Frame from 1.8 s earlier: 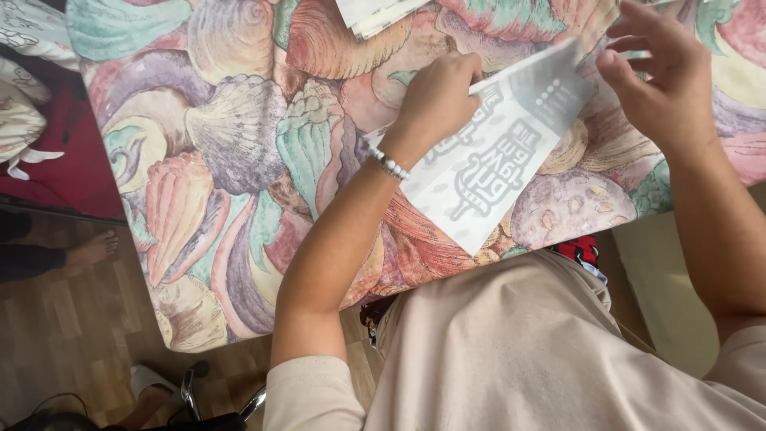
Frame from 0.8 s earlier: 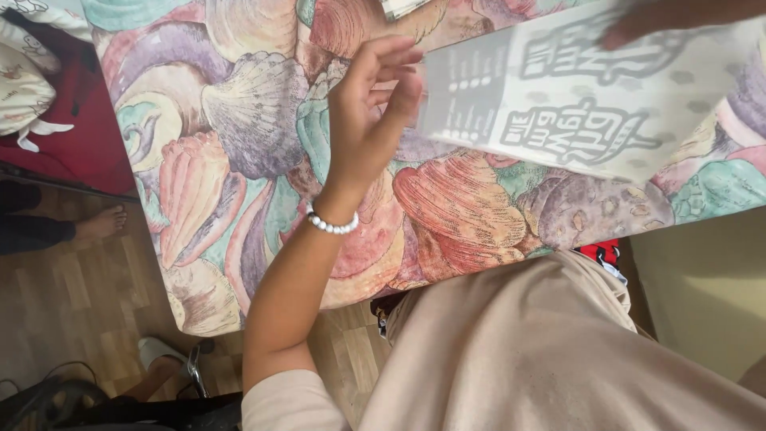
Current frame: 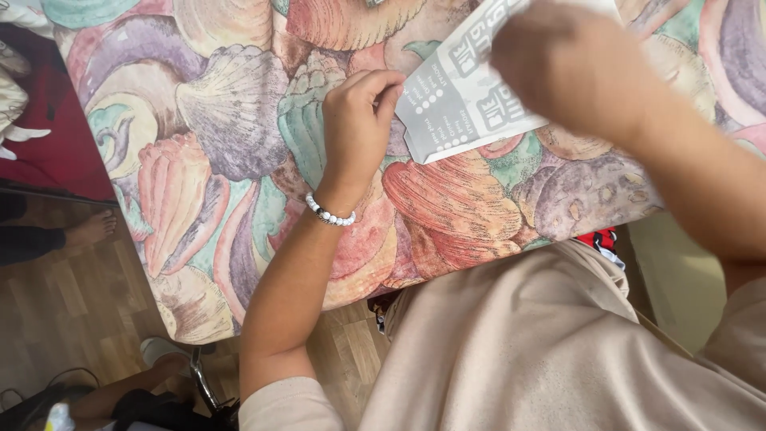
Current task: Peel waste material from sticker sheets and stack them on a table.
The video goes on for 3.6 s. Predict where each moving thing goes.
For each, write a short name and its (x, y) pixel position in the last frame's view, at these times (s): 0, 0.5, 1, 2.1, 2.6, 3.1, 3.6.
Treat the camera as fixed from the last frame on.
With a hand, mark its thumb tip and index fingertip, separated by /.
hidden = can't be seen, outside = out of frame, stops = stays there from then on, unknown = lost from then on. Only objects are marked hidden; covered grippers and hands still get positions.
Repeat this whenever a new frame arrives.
folded white shawarma wrapper with black logo: (503, 78) (542, 73) (542, 80) (535, 85) stops
left hand: (399, 87)/(403, 77) (431, 149)/(442, 141) (431, 163)/(439, 158) (422, 162)/(429, 160) (429, 160)/(434, 160) (425, 162)/(449, 139) (433, 154)/(443, 146)
right hand: (510, 44)/(509, 67) (490, 164)/(484, 157) (482, 153)/(479, 148) (517, 131)/(526, 139) (488, 148)/(493, 141) (532, 128)/(520, 125) (539, 130)/(537, 122)

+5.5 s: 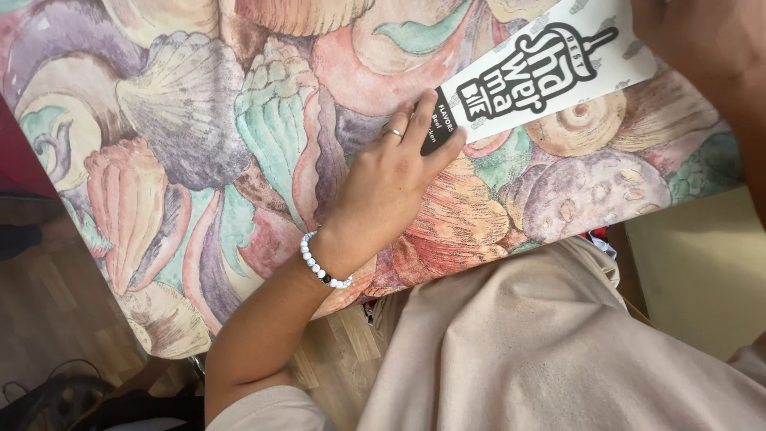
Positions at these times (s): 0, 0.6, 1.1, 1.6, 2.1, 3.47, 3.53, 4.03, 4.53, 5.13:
folded white shawarma wrapper with black logo: (530, 75) (572, 84) (562, 81) (523, 88) (526, 91) (558, 132) (567, 134) (722, 71) hidden hidden
left hand: (400, 158)/(453, 133) (414, 155)/(460, 134) (409, 156)/(457, 136) (432, 151)/(457, 140) (444, 160)/(482, 122) (468, 78)/(452, 90) (458, 84)/(441, 104) outside outside outside

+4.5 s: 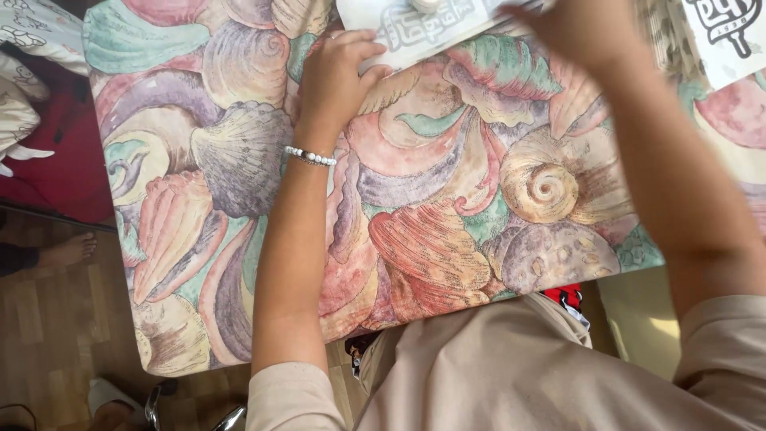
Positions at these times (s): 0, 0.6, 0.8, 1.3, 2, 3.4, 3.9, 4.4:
thin bunch of white printed shawarma wrapper sheets: (431, 24) (448, 3) outside outside outside (428, 43) (447, 75) (443, 83)
left hand: (386, 72)/(383, 46) (375, 56)/(364, 27) (382, 58)/(367, 26) (375, 37)/(354, 25) (378, 35)/outside (353, 110)/(358, 111) (364, 98)/(345, 77) (355, 103)/(349, 83)
right hand: (482, 29)/(481, 5) (413, 8)/(415, 10) (425, 21)/(411, 35) (395, 12)/(397, 20) (391, 36)/(395, 29) (513, 15)/(503, 11) (512, 74)/(510, 25) (511, 66)/(522, 36)

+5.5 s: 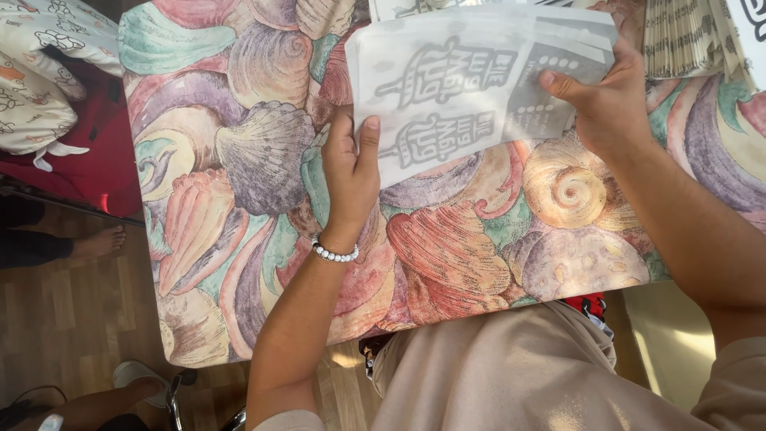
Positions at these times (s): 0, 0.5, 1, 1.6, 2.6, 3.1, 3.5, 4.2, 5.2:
thin bunch of white printed shawarma wrapper sheets: (479, 93) (460, 81) (460, 86) (459, 79) (459, 85) (442, 86) (484, 133) (480, 193) (478, 197)
left hand: (370, 119)/(371, 117) (364, 118)/(362, 102) (357, 116)/(357, 108) (363, 118)/(362, 104) (368, 117)/(369, 101) (368, 121)/(371, 102) (399, 185)/(406, 165) (401, 144)/(405, 140) (397, 151)/(407, 144)
right hand: (538, 76)/(561, 39) (548, 88)/(585, 0) (546, 78)/(574, 5) (533, 90)/(559, 20) unknown

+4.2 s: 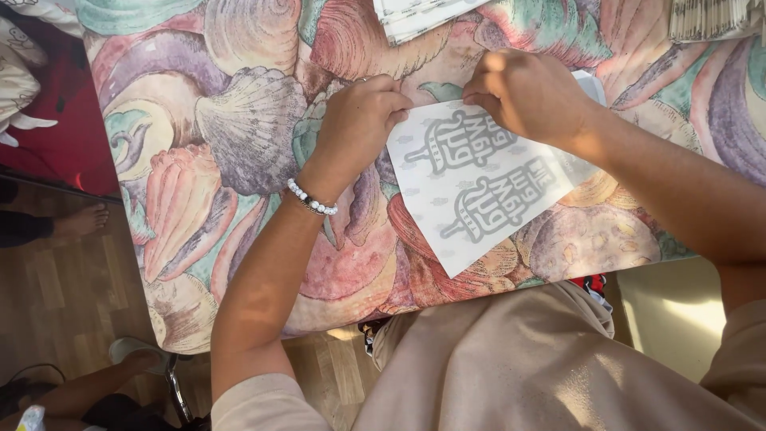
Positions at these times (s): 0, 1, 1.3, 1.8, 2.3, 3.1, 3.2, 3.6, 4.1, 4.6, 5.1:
left hand: (405, 113)/(409, 109) (402, 122)/(412, 114) (409, 120)/(409, 122) (401, 122)/(397, 132) (369, 105)/(365, 111) (382, 152)/(392, 123) (373, 147)/(376, 135) (410, 157)/(424, 112) (426, 153)/(431, 115) (428, 157)/(432, 116) (424, 141)/(458, 105)
right hand: (476, 99)/(468, 96) (499, 98)/(447, 99) (491, 102)/(441, 100) (485, 96)/(422, 106) (484, 95)/(423, 104) (484, 99)/(426, 107) (483, 100)/(426, 107) (482, 112)/(432, 113) (577, 79)/(532, 85) (575, 92)/(512, 97) (558, 85)/(485, 103)

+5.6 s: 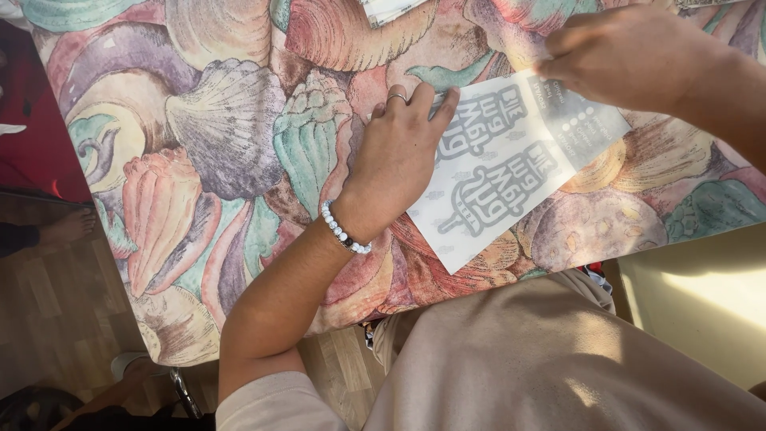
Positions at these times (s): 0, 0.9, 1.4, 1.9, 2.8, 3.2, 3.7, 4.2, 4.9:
thin bunch of white printed shawarma wrapper sheets: (497, 158) (493, 159) (496, 153) (499, 156) (510, 153) (536, 62) (590, 129) (508, 117) (518, 120)
left hand: (417, 133)/(452, 91) (415, 134)/(431, 96) (423, 131)/(446, 88) (424, 131)/(445, 89) (502, 103)/(487, 86) (460, 92)/(444, 93) (360, 159)/(413, 87) (396, 119)/(396, 96) (397, 159)/(410, 150)
right hand: (584, 59)/(559, 72) (526, 84)/(528, 85) (475, 103)/(484, 105) (486, 103)/(487, 115) (663, 10)/outside (580, 64)/(592, 8) (592, 66)/(598, 51) (490, 64)/(490, 41) (485, 208)/(469, 191)

